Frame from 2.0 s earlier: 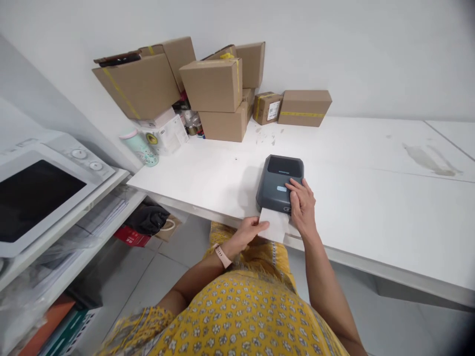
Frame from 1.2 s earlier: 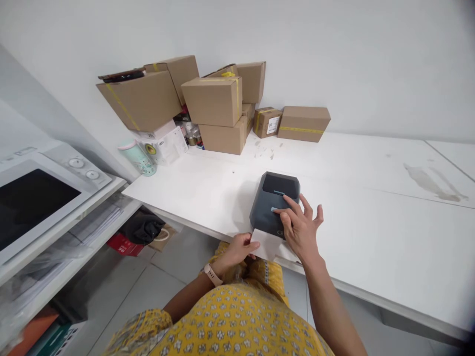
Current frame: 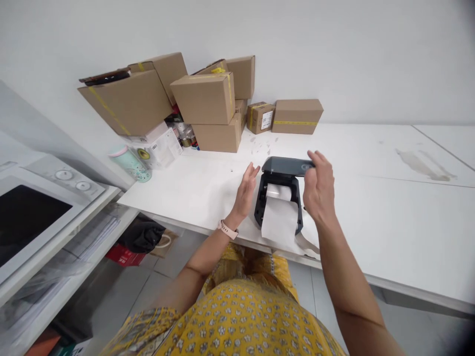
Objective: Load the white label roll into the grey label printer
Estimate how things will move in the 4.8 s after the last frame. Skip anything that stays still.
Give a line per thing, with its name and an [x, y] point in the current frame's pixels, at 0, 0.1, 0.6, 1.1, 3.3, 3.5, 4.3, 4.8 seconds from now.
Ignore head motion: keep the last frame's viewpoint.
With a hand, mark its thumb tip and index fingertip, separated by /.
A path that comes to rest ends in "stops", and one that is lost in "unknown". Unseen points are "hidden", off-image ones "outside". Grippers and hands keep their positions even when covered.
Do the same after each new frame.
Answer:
grey label printer with hinged lid: [281, 196] [281, 193] [281, 187] stops
wide white label roll: [279, 193] [279, 193] [279, 193] [277, 192] [306, 185] stops
small narrow white paper roll: hidden [305, 210] [305, 210] [305, 210] [323, 196] [278, 195] [272, 197] [273, 199]
left hand: [252, 179]/[253, 164] [256, 179]/[253, 169] [264, 195]/[262, 185] [263, 197]/[262, 193] stops
right hand: [311, 170]/[307, 152] [314, 148]/[310, 133] [303, 113]/[304, 114] [273, 196]/[268, 185] [316, 202]/[310, 187] [279, 198]/[275, 189] [272, 223]/[266, 209] [269, 228]/[263, 213]

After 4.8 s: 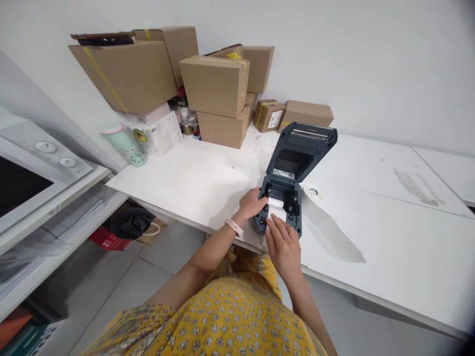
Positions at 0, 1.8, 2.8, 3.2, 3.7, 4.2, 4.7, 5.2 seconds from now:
grey label printer with hinged lid: [284, 188] [283, 205] [282, 204] [282, 204] [282, 204] [283, 205] [285, 201] [286, 193]
right hand: [268, 233]/[264, 217] [299, 225]/[295, 210] [296, 232]/[285, 216] [298, 227]/[282, 212] [296, 224]/[283, 213] [285, 236]/[292, 219] [305, 240]/[316, 221] [328, 179]/[336, 152]

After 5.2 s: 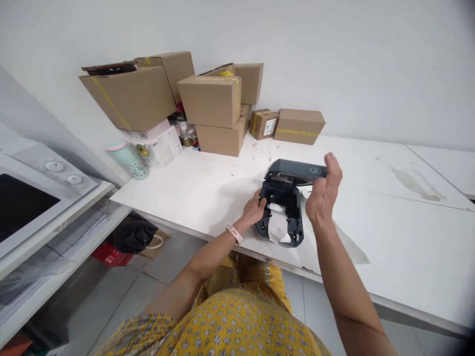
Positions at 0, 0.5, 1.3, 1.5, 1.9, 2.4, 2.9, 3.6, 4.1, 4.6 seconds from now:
wide white label roll: [311, 197] [311, 197] [311, 197] [311, 197] [311, 197] [311, 197] [311, 197] [315, 193] [285, 197] [278, 199]
small narrow white paper roll: [278, 208] [278, 208] [277, 208] [277, 201] [370, 202] [309, 214] [318, 215] stops
right hand: [320, 180]/[325, 155] [320, 120]/[307, 128] [274, 208]/[270, 204] [275, 205]/[272, 194] [362, 203]/[373, 200] [303, 218]/[306, 212] [322, 218]/[325, 205] [310, 195]/[313, 186] [282, 205]/[280, 186] [269, 207]/[269, 190]

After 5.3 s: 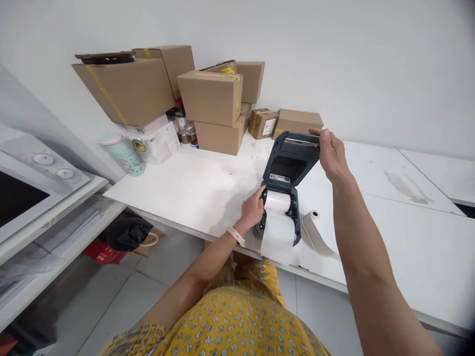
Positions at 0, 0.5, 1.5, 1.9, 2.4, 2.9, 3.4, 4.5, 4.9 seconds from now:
grey label printer with hinged lid: [281, 194] [282, 198] [281, 207] stops
left hand: [260, 199]/[266, 186] [283, 248]/[287, 234] [257, 239]/[262, 240] [270, 218]/[254, 203] [266, 242]/[257, 232] [278, 248]/[265, 262] [255, 236]/[253, 254] [265, 229]/[256, 209] [255, 225]/[254, 210]
right hand: [324, 129]/[309, 131] [321, 185]/[309, 168] [289, 245]/[284, 225] [288, 244]/[287, 224] [299, 247]/[293, 226] [297, 240]/[288, 223] [284, 224]/[281, 217] [295, 230]/[305, 215] [300, 234]/[307, 218]

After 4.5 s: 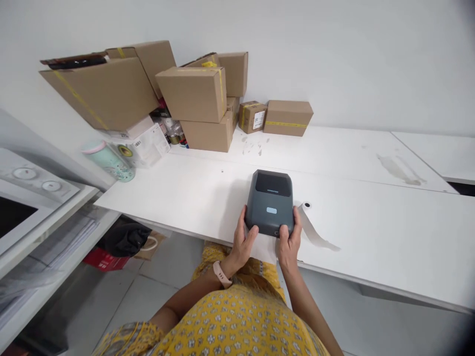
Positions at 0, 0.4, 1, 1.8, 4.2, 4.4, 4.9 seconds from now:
grey label printer with hinged lid: [270, 203] [270, 203] [271, 202] [272, 188] stops
wide white label roll: [267, 197] [267, 197] [267, 197] [267, 197] hidden [297, 190] [297, 190]
small narrow white paper roll: [306, 207] [306, 207] [306, 207] [306, 207] [306, 207] [306, 207] [312, 195]
left hand: [255, 226]/[245, 207] [245, 223]/[244, 208] [242, 222]/[244, 207] [258, 194]/[253, 180] [250, 199]/[252, 180] stops
right hand: [284, 225]/[295, 209] [289, 228]/[297, 211] [292, 227]/[296, 212] [310, 123]/[305, 121] unknown

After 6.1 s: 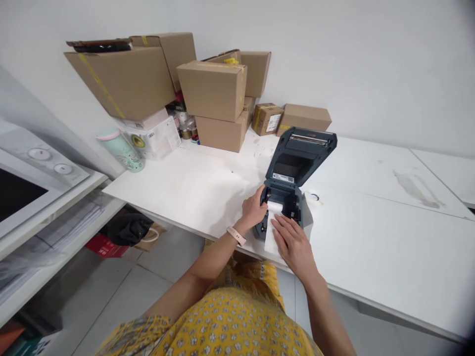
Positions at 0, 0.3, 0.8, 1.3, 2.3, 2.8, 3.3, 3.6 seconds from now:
grey label printer with hinged lid: [284, 190] [284, 190] [284, 190] [284, 190] [284, 190] [286, 206] [283, 209] [282, 210]
left hand: [262, 203]/[264, 185] [264, 204]/[264, 185] [265, 204]/[264, 186] [267, 204]/[264, 186] [277, 241]/[255, 208] [277, 247]/[255, 213] [274, 222]/[257, 204] [274, 223]/[259, 204]
right hand: [275, 233]/[269, 220] [274, 235]/[269, 223] [274, 237]/[269, 225] [276, 240]/[270, 228] [339, 154]/[343, 141] [321, 218]/[312, 200] [301, 239]/[291, 228] [305, 237]/[291, 229]

